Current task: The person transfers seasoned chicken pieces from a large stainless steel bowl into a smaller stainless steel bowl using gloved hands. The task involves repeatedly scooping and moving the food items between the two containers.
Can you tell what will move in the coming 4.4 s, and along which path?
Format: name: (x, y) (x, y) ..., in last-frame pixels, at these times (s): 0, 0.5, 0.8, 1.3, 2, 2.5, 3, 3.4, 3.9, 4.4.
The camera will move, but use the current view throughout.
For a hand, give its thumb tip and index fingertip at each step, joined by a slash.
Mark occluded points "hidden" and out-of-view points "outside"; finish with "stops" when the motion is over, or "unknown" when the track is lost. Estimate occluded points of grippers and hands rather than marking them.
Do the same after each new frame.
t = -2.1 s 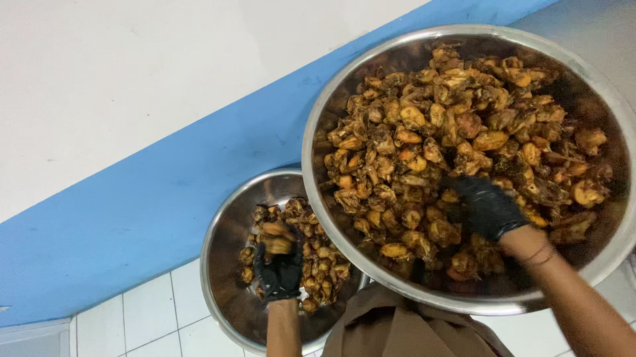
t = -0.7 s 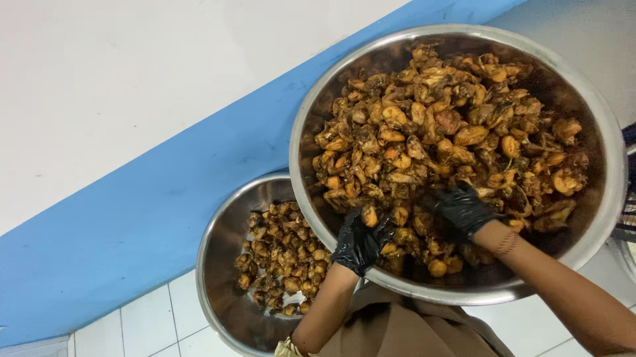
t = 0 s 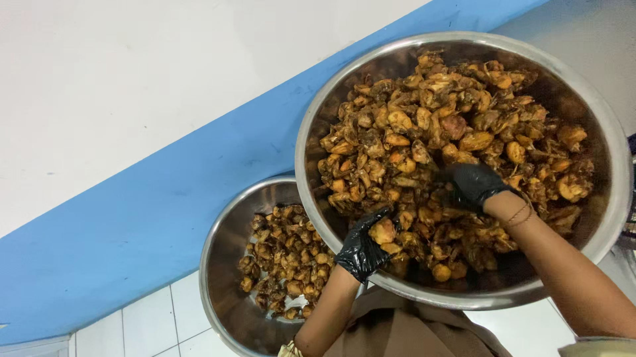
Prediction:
handful of chicken pieces: (385, 234) (388, 235) (397, 244) (385, 230) (313, 244) hidden hidden hidden hidden hidden
handful of chicken pieces: hidden hidden hidden hidden hidden (443, 186) (365, 243) (366, 241) (360, 238) hidden
left hand: (378, 212)/(386, 212) (378, 213)/(390, 208) (389, 221)/(398, 229) (375, 211)/(385, 214) (304, 238)/(321, 227) (270, 251)/(273, 239) (350, 211)/(361, 205) (352, 213)/(360, 208) (353, 209)/(366, 208) (276, 235)/(270, 229)
right hand: (439, 193)/(437, 179) (442, 181)/(433, 182) (403, 202)/(395, 199) (438, 256)/(429, 242) (461, 194)/(449, 180) (446, 183)/(442, 172) (410, 185)/(402, 178) (402, 199)/(388, 177) (374, 244)/(356, 228) (490, 263)/(493, 234)

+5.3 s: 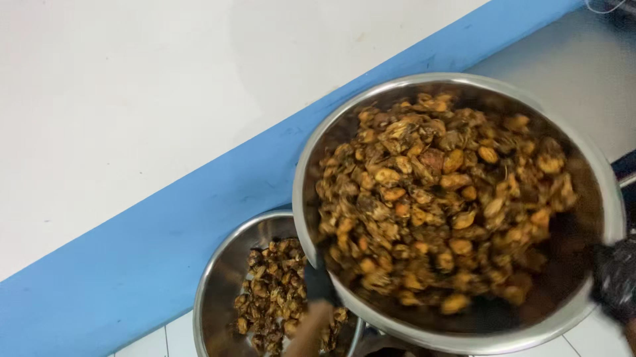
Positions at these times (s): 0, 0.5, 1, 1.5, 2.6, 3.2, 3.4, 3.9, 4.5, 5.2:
large steel bowl of chicken: (459, 213) (462, 185) stops
handful of chicken pieces: hidden hidden (355, 224) (328, 245) hidden hidden hidden hidden hidden hidden
handful of chicken pieces: hidden hidden hidden hidden (435, 234) (302, 281) (288, 292) hidden hidden hidden
handful of chicken pieces: hidden hidden hidden hidden hidden hidden hidden (392, 176) (391, 207) (302, 288)
left hand: (321, 253)/(323, 255) (354, 242)/(348, 239) (352, 222)/(342, 213) (312, 233)/(334, 233) (381, 237)/(371, 229) (278, 275)/(302, 270) (269, 285)/(274, 281) (326, 239)/(331, 227) (350, 225)/(372, 223) (288, 297)/(296, 283)
right hand: (501, 301)/(514, 285) (447, 227)/(445, 190) (415, 225)/(415, 201) (358, 233)/(349, 214) (444, 233)/(442, 222) (360, 248)/(354, 216) (395, 194)/(371, 171) (392, 184)/(400, 161) (382, 213)/(387, 195) (357, 272)/(335, 241)

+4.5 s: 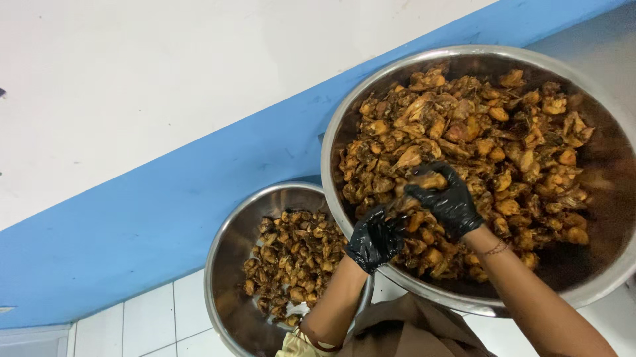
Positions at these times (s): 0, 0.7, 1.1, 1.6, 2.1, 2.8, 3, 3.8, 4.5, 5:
large steel bowl of chicken: (488, 181) (488, 181) (488, 181) (488, 181) (488, 181) (488, 181) (488, 181) (497, 170) (490, 169) (486, 181)
handful of chicken pieces: (421, 186) (317, 260) hidden hidden hidden hidden hidden hidden hidden hidden
handful of chicken pieces: hidden hidden hidden hidden hidden (465, 224) (473, 262) hidden hidden hidden
left hand: (377, 201)/(398, 202) (304, 267)/(311, 255) (339, 280)/(333, 269) (434, 267)/(428, 257) (431, 263)/(425, 253) (448, 261)/(456, 244) (450, 262)/(472, 246) (342, 301)/(332, 297) (355, 241)/(348, 239) (354, 234)/(336, 228)
right hand: (411, 191)/(418, 174) (378, 248)/(358, 215) (432, 167)/(424, 155) (470, 237)/(458, 225) (428, 195)/(422, 190) (455, 213)/(441, 211) (468, 261)/(444, 241) (564, 283)/(547, 262) (573, 278)/(579, 259) (486, 224)/(480, 198)

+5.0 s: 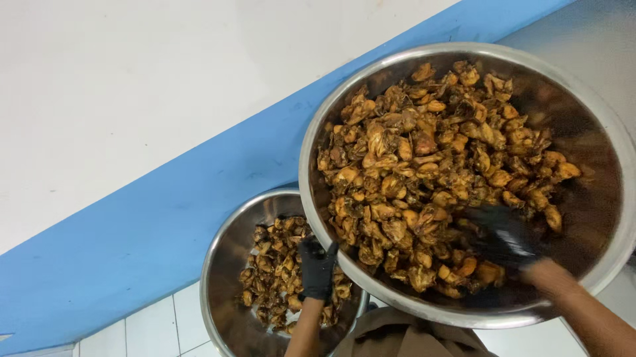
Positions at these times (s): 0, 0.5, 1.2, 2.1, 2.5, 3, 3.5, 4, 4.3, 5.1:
seasoned chicken piece: hidden hidden hidden (340, 238) (342, 240) (342, 242) (346, 246) (272, 264) hidden hidden
seasoned chicken piece: hidden hidden hidden hidden (416, 228) (440, 207) (373, 222) hidden hidden hidden
seasoned chicken piece: hidden hidden hidden hidden hidden hidden hidden hidden (399, 222) (323, 258)
left hand: (334, 242)/(318, 235) (377, 217)/(389, 200) (364, 236)/(370, 209) (328, 220)/(340, 220) (335, 219)/(347, 218) (339, 219)/(357, 213) (340, 220)/(367, 210) (255, 276)/(278, 261) (273, 246)/(291, 233) (314, 236)/(335, 231)
right hand: (467, 237)/(462, 211) (454, 233)/(447, 221) (444, 244)/(438, 229) (410, 234)/(380, 214) (412, 242)/(410, 211) (449, 201)/(436, 190) (373, 231)/(365, 205) (405, 241)/(387, 224) (397, 236)/(394, 219) (394, 230)/(383, 214)

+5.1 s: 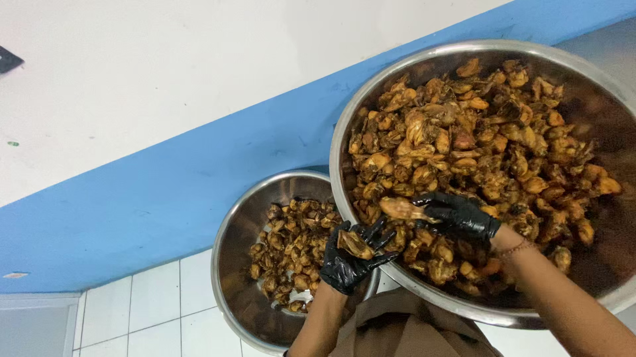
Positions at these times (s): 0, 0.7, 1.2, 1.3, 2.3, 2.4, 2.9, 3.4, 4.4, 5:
seasoned chicken piece: hidden hidden hidden hidden (335, 228) (333, 237) (344, 241) (336, 247) (297, 261) hidden
left hand: (346, 221)/(368, 217) (281, 236)/(290, 224) (368, 205)/(388, 200) (368, 206)/(387, 200) (321, 216)/(341, 211) (317, 218)/(343, 214) (330, 221)/(366, 215) (320, 229)/(353, 220) (282, 274)/(307, 264) (350, 211)/(364, 205)
right hand: (425, 219)/(413, 202) (416, 219)/(409, 207) (464, 204)/(458, 184) (473, 199)/(463, 180) (408, 191)/(406, 184) (412, 192)/(393, 179) (411, 200)/(391, 190) (412, 197)/(394, 191) (378, 211)/(373, 189) (419, 209)/(417, 193)

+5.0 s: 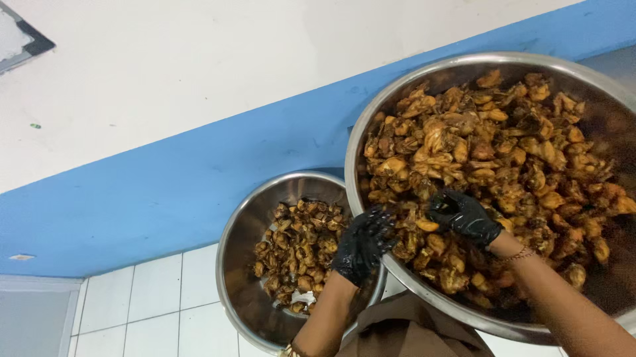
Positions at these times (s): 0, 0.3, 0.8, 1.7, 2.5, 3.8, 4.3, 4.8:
handful of chicken pieces: hidden hidden hidden hidden hidden (450, 164) (402, 226) (306, 251)
left hand: (365, 213)/(379, 208) (378, 209)/(397, 209) (365, 217)/(386, 210) (291, 242)/(309, 231) (338, 225)/(348, 229) (340, 216)/(347, 207) (379, 202)/(405, 199) (284, 250)/(303, 239)
right hand: (433, 217)/(431, 200) (441, 195)/(429, 184) (418, 199)/(427, 169) (419, 212)/(410, 207) (383, 225)/(380, 206) (455, 167)/(445, 157) (415, 226)/(397, 206) (491, 173)/(486, 151)

